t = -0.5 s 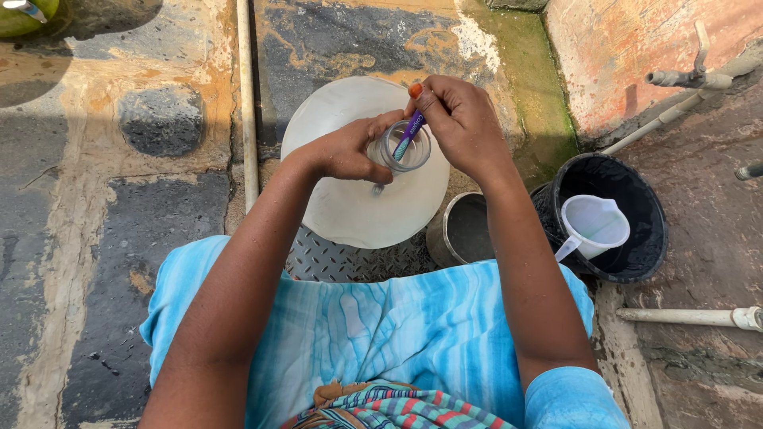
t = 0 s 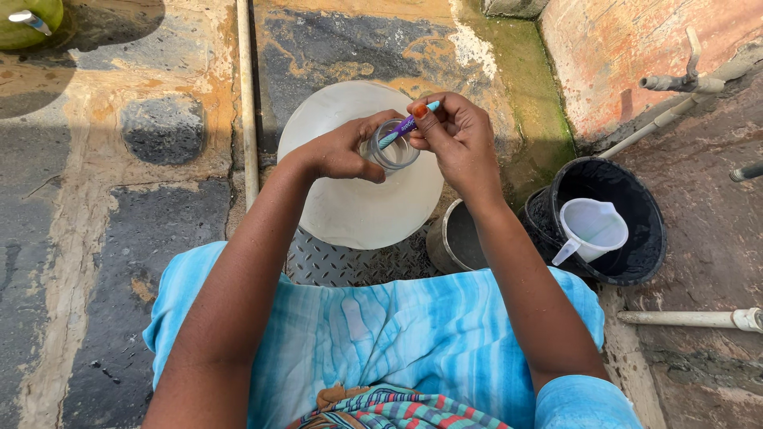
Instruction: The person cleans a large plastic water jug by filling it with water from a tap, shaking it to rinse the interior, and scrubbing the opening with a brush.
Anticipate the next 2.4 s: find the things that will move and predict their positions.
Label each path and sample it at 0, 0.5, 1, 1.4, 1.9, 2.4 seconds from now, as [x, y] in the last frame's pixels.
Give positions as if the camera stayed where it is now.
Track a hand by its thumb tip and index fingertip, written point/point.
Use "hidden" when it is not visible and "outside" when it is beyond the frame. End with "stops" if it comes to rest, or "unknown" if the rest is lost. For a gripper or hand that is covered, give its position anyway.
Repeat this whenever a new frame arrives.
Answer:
purple and teal toothbrush: [405, 124] [405, 142] [403, 125] [398, 127] [397, 131] [399, 133]
left hand: [379, 180]/[409, 131] [384, 187]/[407, 142] [397, 176]/[390, 113] [379, 180]/[391, 110] [384, 180]/[392, 114] [376, 178]/[392, 117]
right hand: [421, 108]/[413, 109] [396, 116]/[406, 130] [401, 99]/[402, 115] stops

